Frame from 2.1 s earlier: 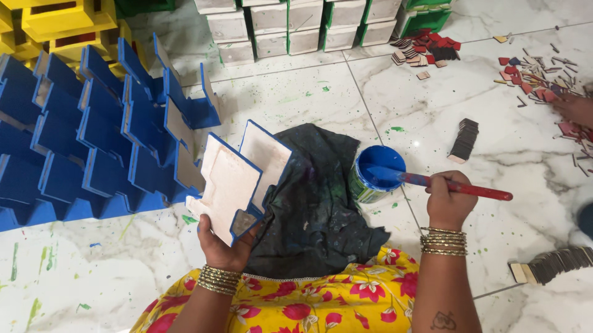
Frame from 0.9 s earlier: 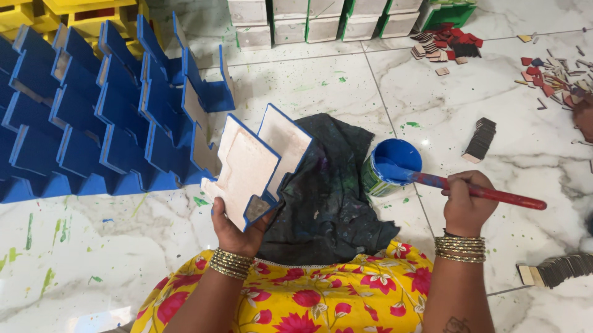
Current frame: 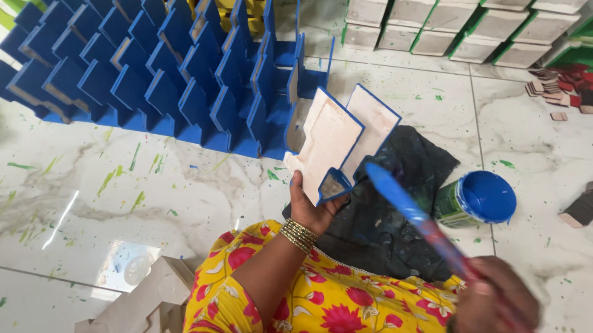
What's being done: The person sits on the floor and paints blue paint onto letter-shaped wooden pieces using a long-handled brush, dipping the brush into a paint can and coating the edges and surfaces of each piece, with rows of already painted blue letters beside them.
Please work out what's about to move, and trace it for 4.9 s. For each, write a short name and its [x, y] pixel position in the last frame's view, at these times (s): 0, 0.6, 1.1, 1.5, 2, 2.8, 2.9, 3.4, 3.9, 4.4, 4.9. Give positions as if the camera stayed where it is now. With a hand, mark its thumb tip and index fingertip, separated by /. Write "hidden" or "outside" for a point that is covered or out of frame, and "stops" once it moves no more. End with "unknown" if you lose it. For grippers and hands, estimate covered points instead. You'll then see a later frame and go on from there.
blue and white U-shaped wooden piece: [336, 143] [364, 174] [358, 172] [347, 158] [358, 161] [367, 167] [370, 172] [355, 156] [370, 168] [356, 155] [368, 164]
red long-handled paintbrush: [445, 248] [395, 270] [404, 281] [412, 290] [417, 293] [404, 271] [401, 268] [426, 288] [416, 271] [417, 289] [428, 280]
left hand: [294, 171]/[324, 162] [310, 186]/[337, 181] [301, 184]/[327, 180] [294, 177]/[323, 172] [300, 178]/[324, 170] [307, 178]/[339, 177] [310, 181]/[340, 180] [298, 172]/[333, 170] [311, 179]/[341, 178] [298, 171]/[331, 168] [308, 176]/[338, 173]
right hand: [483, 279]/[479, 268] [375, 251]/[386, 235] [388, 261]/[395, 247] [412, 288]/[413, 276] [421, 290]/[421, 282] [390, 259]/[397, 245] [386, 253]/[393, 240] [433, 307]/[434, 287] [400, 259]/[410, 241] [408, 288]/[411, 267] [414, 268]/[421, 250]

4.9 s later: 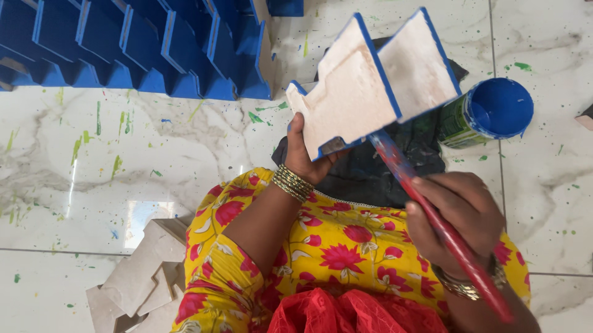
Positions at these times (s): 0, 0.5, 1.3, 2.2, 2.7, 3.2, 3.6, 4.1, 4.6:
blue and white U-shaped wooden piece: [361, 90] [358, 88] [363, 97] [349, 82] [351, 82] [356, 83] [343, 76] [347, 82] [356, 90]
red long-handled paintbrush: [428, 211] [415, 216] [395, 203] [432, 222] [418, 227] [435, 199] [426, 231] [411, 224] [406, 213]
left hand: [295, 113]/[329, 105] [293, 115]/[328, 107] [297, 114]/[334, 109] [287, 108]/[325, 100] [288, 108]/[324, 101] [291, 108]/[328, 100] [283, 106]/[319, 96] [285, 108]/[324, 99] [291, 111]/[333, 104]
right hand: [413, 200]/[420, 182] [398, 209]/[400, 188] [380, 196]/[389, 171] [420, 217]/[428, 196] [408, 231]/[411, 209] [426, 190]/[428, 176] [427, 239]/[423, 217] [403, 224]/[399, 207] [392, 210]/[397, 192]

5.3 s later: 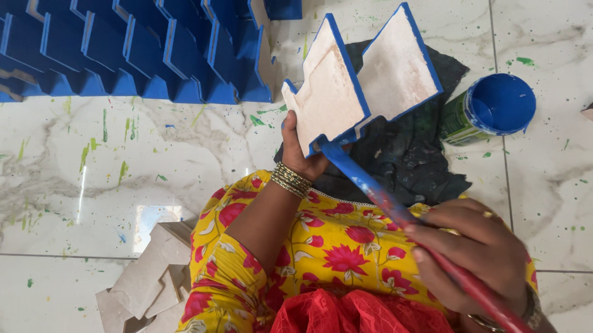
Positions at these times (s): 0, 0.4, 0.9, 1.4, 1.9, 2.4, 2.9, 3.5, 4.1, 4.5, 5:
blue and white U-shaped wooden piece: [349, 88] [366, 104] [333, 82] [320, 78] [318, 94] [314, 96] [317, 93] [322, 90] [346, 70] [328, 80] [323, 94]
red long-handled paintbrush: [417, 233] [397, 211] [401, 240] outside [511, 132] [553, 142] [573, 171] outside [492, 154] [380, 182] [356, 190]
left hand: [287, 111]/[325, 101] [300, 118]/[335, 114] [275, 109]/[315, 96] [268, 107]/[315, 92] [265, 113]/[307, 101] [263, 113]/[302, 101] [264, 113]/[305, 99] [273, 109]/[314, 97] [292, 98]/[338, 80] [281, 103]/[327, 76] [277, 107]/[325, 79]
right hand: [416, 246]/[412, 225] [379, 206]/[382, 179] [399, 255]/[391, 227] [562, 190]/[576, 183] [502, 124]/[510, 127] [547, 141]/[553, 141] [561, 164]/[560, 165] outside [513, 178]/[524, 165] [391, 218]/[395, 202] [354, 209]/[355, 191]

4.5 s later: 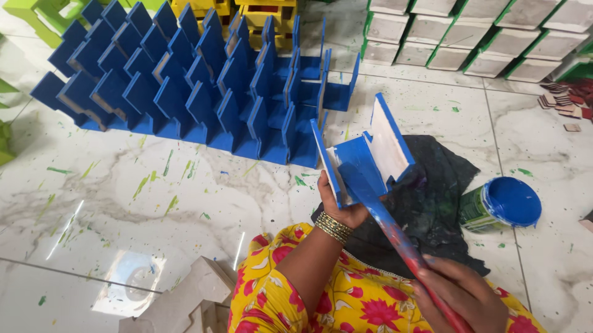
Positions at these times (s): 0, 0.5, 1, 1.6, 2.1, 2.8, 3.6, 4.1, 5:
blue and white U-shaped wooden piece: [361, 159] [358, 169] [357, 171] [354, 178] [356, 179] [350, 177] [354, 178] [361, 177] [344, 174]
red long-handled paintbrush: [408, 252] [387, 254] [382, 255] [382, 264] [395, 277] [393, 280] [385, 271] [403, 296] [389, 278]
left hand: [319, 170]/[361, 155] [316, 173]/[361, 158] [316, 177]/[358, 162] [317, 172]/[355, 161] [313, 176]/[355, 163] [308, 176]/[349, 161] [311, 176]/[351, 165] [317, 174]/[354, 165] [322, 174]/[355, 166]
right hand: [417, 288]/[423, 272] [384, 273]/[388, 255] [379, 274]/[384, 257] [376, 282]/[381, 264] [390, 300]/[394, 282] [390, 307]/[397, 292] [378, 290]/[384, 270] [407, 327]/[412, 309] [380, 295]/[382, 278]

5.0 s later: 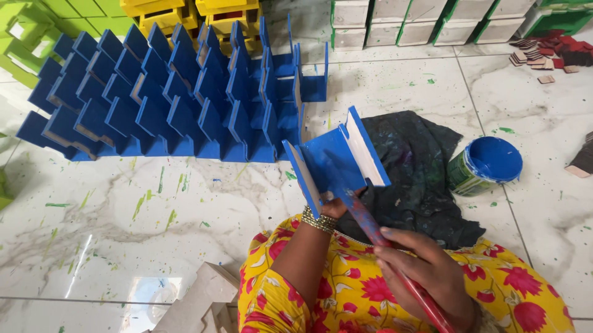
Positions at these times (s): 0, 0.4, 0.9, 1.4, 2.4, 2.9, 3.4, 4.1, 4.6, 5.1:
blue and white U-shaped wooden piece: [334, 161] [329, 160] [334, 159] [335, 158] [328, 158] [344, 162] [346, 160] [350, 170] [322, 175] [333, 178]
red long-handled paintbrush: [387, 250] [387, 264] [399, 262] [407, 261] [409, 269] [393, 238] [408, 253] [393, 237] [392, 260] [381, 247]
left hand: [312, 165]/[343, 151] [318, 160]/[344, 149] [296, 168]/[332, 150] [296, 172]/[332, 152] [296, 162]/[333, 144] [303, 167]/[337, 152] [306, 167]/[342, 152] [311, 164]/[344, 154] [315, 163]/[347, 155] [309, 168]/[341, 157]
right hand: [381, 267]/[380, 250] [394, 295]/[391, 280] [407, 289]/[406, 276] [418, 291]/[417, 278] [420, 294]/[417, 282] [386, 257]/[391, 239] [409, 281]/[416, 266] [383, 249]/[389, 233] [389, 281]/[388, 263] [382, 274]/[384, 257]

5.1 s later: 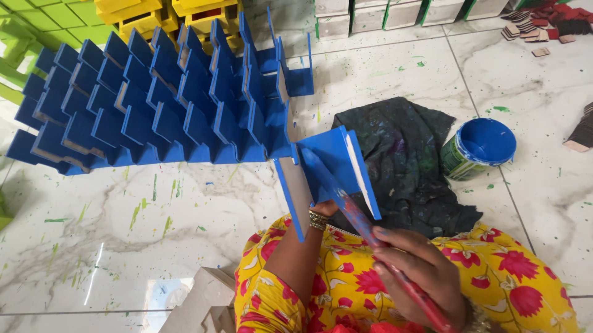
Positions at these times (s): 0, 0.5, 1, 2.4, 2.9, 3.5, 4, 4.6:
blue and white U-shaped wooden piece: [327, 172] [333, 174] [318, 160] [306, 137] [306, 138] [299, 137] [300, 137] [331, 131]
red long-handled paintbrush: [375, 240] [379, 249] [373, 257] [395, 249] [400, 246] [404, 249] [399, 248] [534, 178]
left hand: [302, 164]/[334, 150] [303, 163]/[337, 147] [300, 155]/[333, 140] [280, 162]/[316, 144] [280, 162]/[315, 144] [277, 163]/[312, 144] [277, 162]/[312, 143] [296, 156]/[313, 144]
right hand: [378, 268]/[378, 251] [377, 268]/[376, 253] [382, 284]/[379, 269] [406, 274]/[403, 262] [406, 272]/[406, 258] [410, 272]/[409, 260] [407, 271]/[407, 258] [521, 184]/[536, 175]

